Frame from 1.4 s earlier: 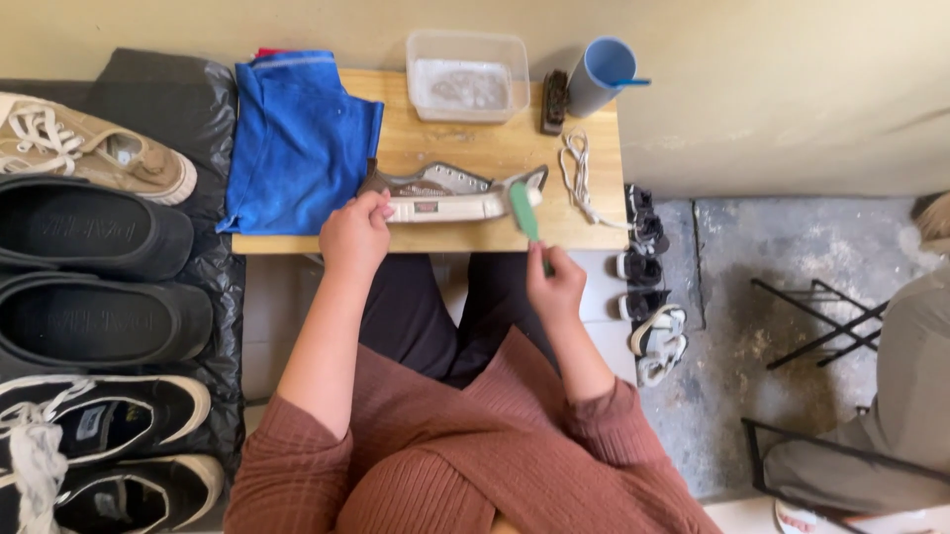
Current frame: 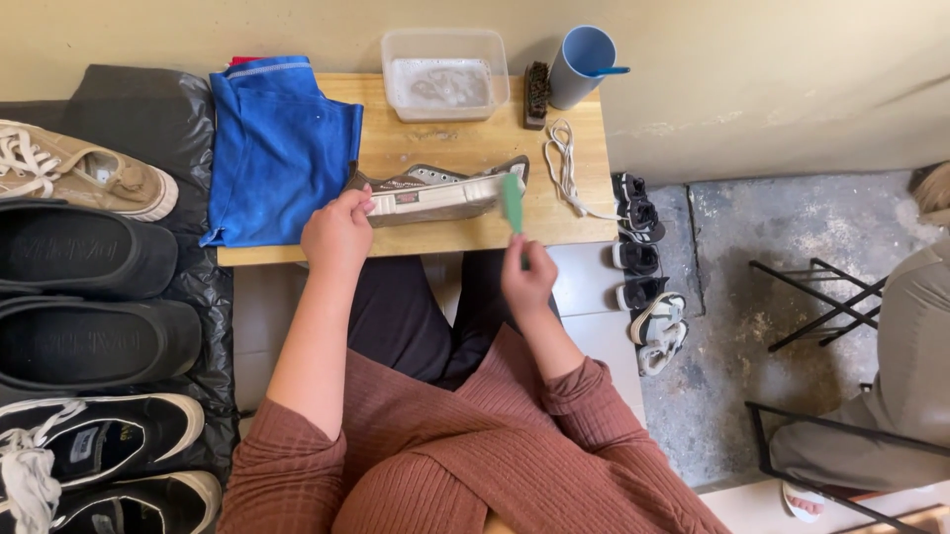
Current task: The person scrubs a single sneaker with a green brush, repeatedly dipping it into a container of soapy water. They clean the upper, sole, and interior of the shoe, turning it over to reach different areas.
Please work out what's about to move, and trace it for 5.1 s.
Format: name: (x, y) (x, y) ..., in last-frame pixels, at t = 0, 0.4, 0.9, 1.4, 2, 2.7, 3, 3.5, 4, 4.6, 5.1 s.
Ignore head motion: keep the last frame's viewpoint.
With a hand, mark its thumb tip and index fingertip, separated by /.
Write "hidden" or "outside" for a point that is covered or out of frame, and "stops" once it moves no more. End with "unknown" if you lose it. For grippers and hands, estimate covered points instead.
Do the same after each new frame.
green scrub brush: (514, 212) (516, 216) (537, 205) (529, 192) (513, 190) (534, 188) (523, 192) (534, 179) (505, 193) (539, 171) (497, 195)
right hand: (518, 239)/(516, 258) (521, 239)/(519, 261) (543, 229)/(539, 246) (545, 221)/(544, 237) (524, 214)/(530, 226) (546, 217)/(548, 226) (539, 214)/(538, 228) (546, 209)/(550, 218) (516, 219)/(523, 226) (545, 195)/(551, 205) (505, 224)/(512, 237)

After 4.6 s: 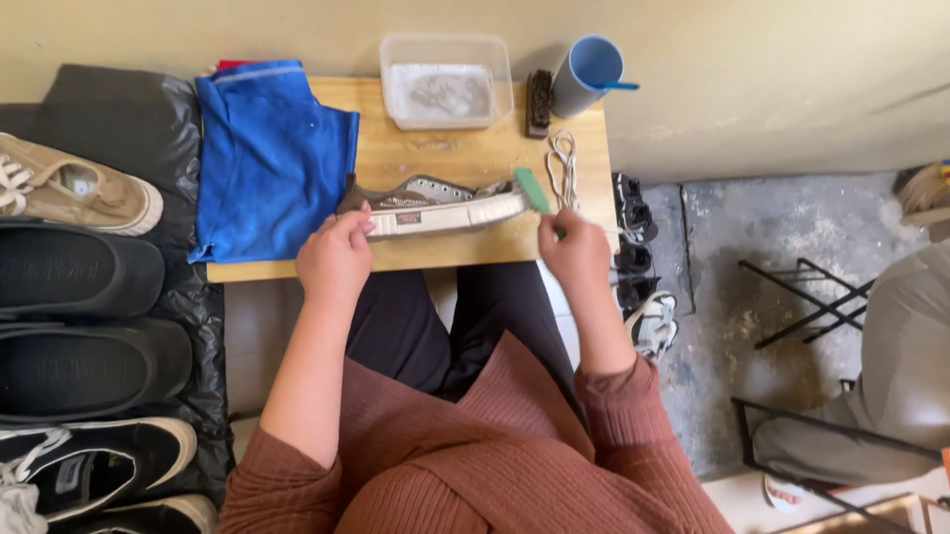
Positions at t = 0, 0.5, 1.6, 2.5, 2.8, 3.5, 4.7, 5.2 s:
green scrub brush: (539, 197) (496, 221) (516, 211) (536, 195) (517, 186) (486, 107) (542, 169) (511, 216)
right hand: (545, 222)/(551, 232) (504, 250)/(510, 263) (526, 236)/(531, 253) (545, 221)/(548, 231) (526, 210)/(535, 220) (498, 118)/(505, 123) (563, 189)/(571, 201) (521, 239)/(522, 246)

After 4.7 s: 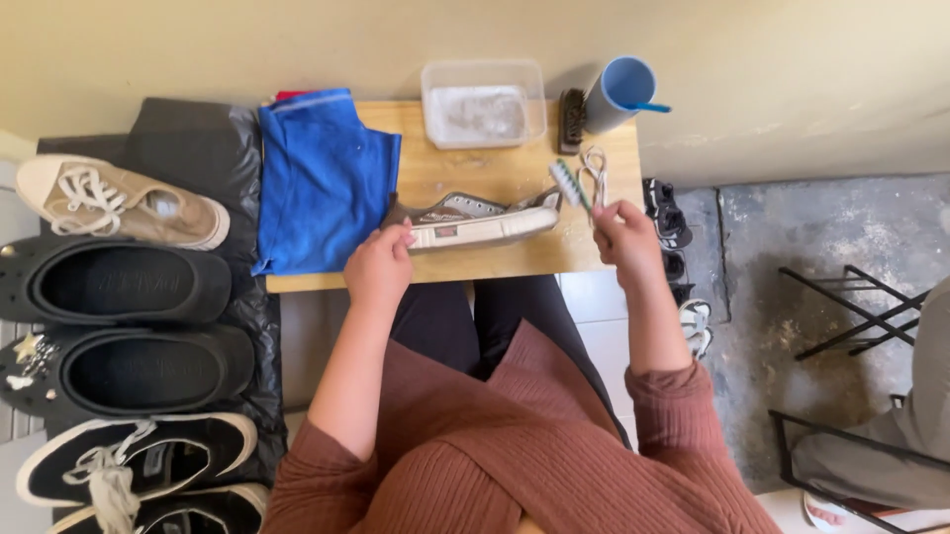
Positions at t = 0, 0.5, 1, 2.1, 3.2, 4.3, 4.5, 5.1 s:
green scrub brush: (574, 190) (542, 234) (548, 221) (536, 236) (508, 244) (550, 229) (480, 235) (443, 240)
left hand: (402, 240)/(411, 238) (398, 224)/(401, 223) (396, 220)/(397, 218) (397, 231)/(400, 227) stops
right hand: (596, 210)/(603, 222) (551, 258)/(552, 264) (554, 245)/(556, 256) (540, 266)/(543, 276) (520, 275)/(518, 293) (559, 258)/(560, 267) (482, 274)/(488, 276) (454, 278)/(459, 272)

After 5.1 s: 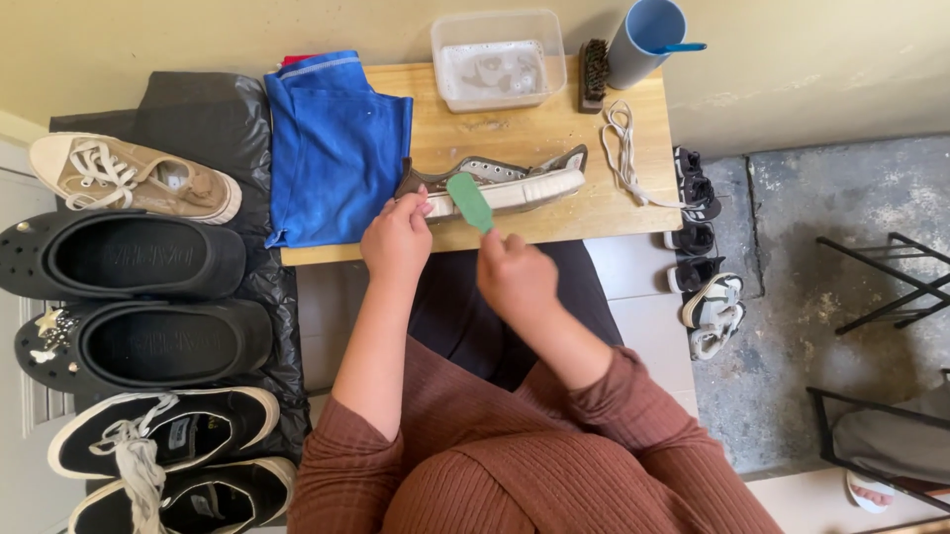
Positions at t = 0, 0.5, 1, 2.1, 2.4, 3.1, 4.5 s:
green scrub brush: (475, 209) (472, 208) (473, 214) (489, 249) (619, 191) (502, 232) (627, 186)
right hand: (488, 248)/(493, 240) (492, 250)/(491, 236) (486, 248)/(492, 240) (504, 281)/(509, 271) (621, 223)/(625, 238) (519, 259)/(524, 277) (633, 210)/(638, 216)

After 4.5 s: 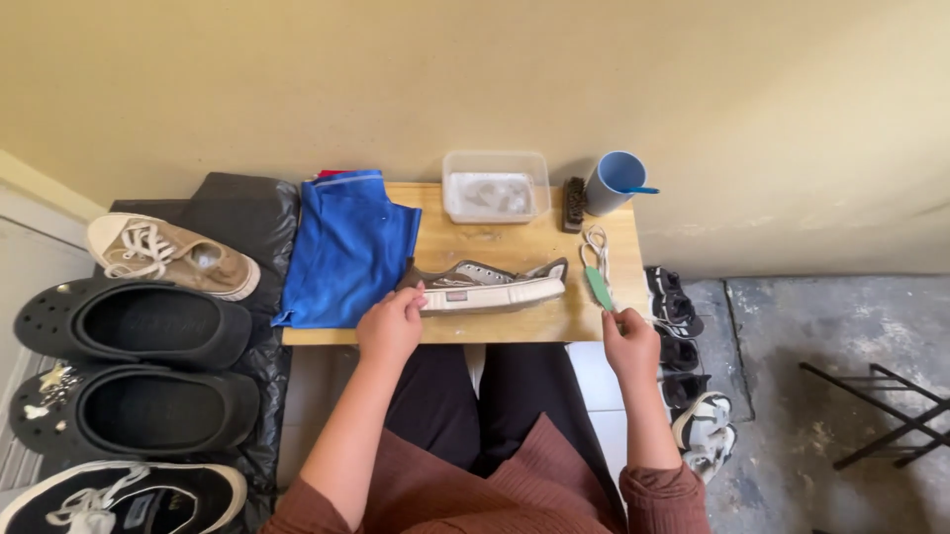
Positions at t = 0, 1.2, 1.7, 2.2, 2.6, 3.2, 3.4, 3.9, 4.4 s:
brown unlaced sneaker with white sole: (485, 288) (479, 289) (478, 294) (483, 306) (481, 306) (474, 307) (474, 304) (485, 303) (487, 304)
green scrub brush: (601, 294) (576, 275) (563, 227) (528, 205) (540, 206) (527, 224) (533, 210) (567, 220) (602, 308)
left hand: (415, 304)/(420, 300) (419, 300)/(421, 298) (417, 310)/(422, 308) (422, 321)/(425, 320) (415, 321)/(417, 318) (408, 318)/(412, 315) (404, 316)/(409, 311) (417, 321)/(419, 318) (418, 321)/(420, 320)
right hand: (606, 315)/(611, 321) (587, 293)/(598, 297) (572, 252)/(585, 250) (533, 220)/(541, 219) (547, 223)/(550, 224) (535, 245)/(540, 246) (539, 230)/(542, 232) (580, 243)/(579, 247) (616, 331)/(615, 344)

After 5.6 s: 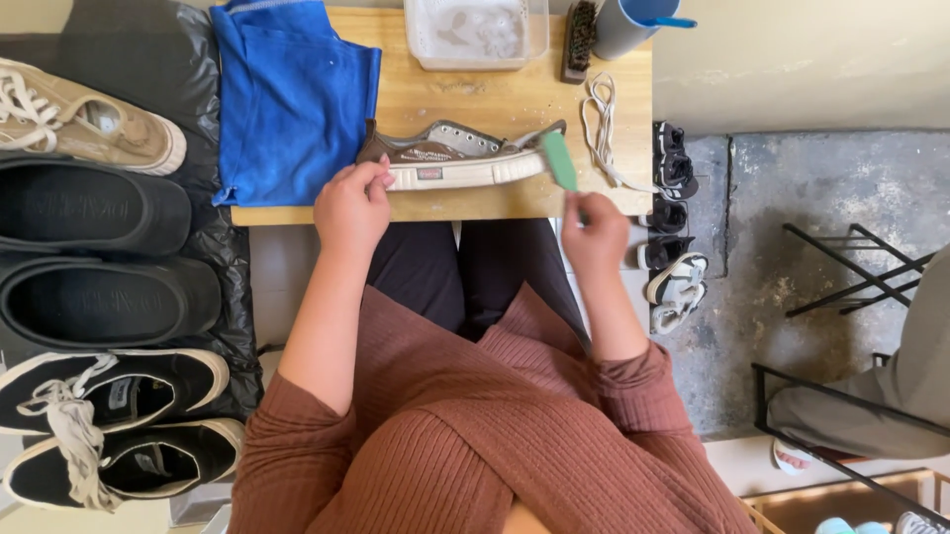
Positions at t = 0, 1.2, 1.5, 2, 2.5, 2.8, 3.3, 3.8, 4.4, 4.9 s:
green scrub brush: (563, 169) (516, 182) (491, 188) (501, 174) (527, 156) (465, 168) (457, 183) (523, 146) (518, 161) (520, 167)
left hand: (383, 177)/(387, 177) (377, 172)/(385, 167) (381, 172)/(388, 164) (377, 159)/(351, 148) (390, 215)/(378, 163) (386, 210)/(382, 156) (385, 210)/(374, 159) (391, 213)/(379, 169) stops
right hand: (572, 197)/(573, 210) (524, 204)/(521, 227) (502, 212)/(499, 242) (513, 200)/(513, 215) (531, 182)/(531, 201) (476, 193)/(481, 207) (475, 207)/(477, 218) (525, 172)/(528, 187) (528, 189)/(530, 204) (523, 199)/(526, 214)

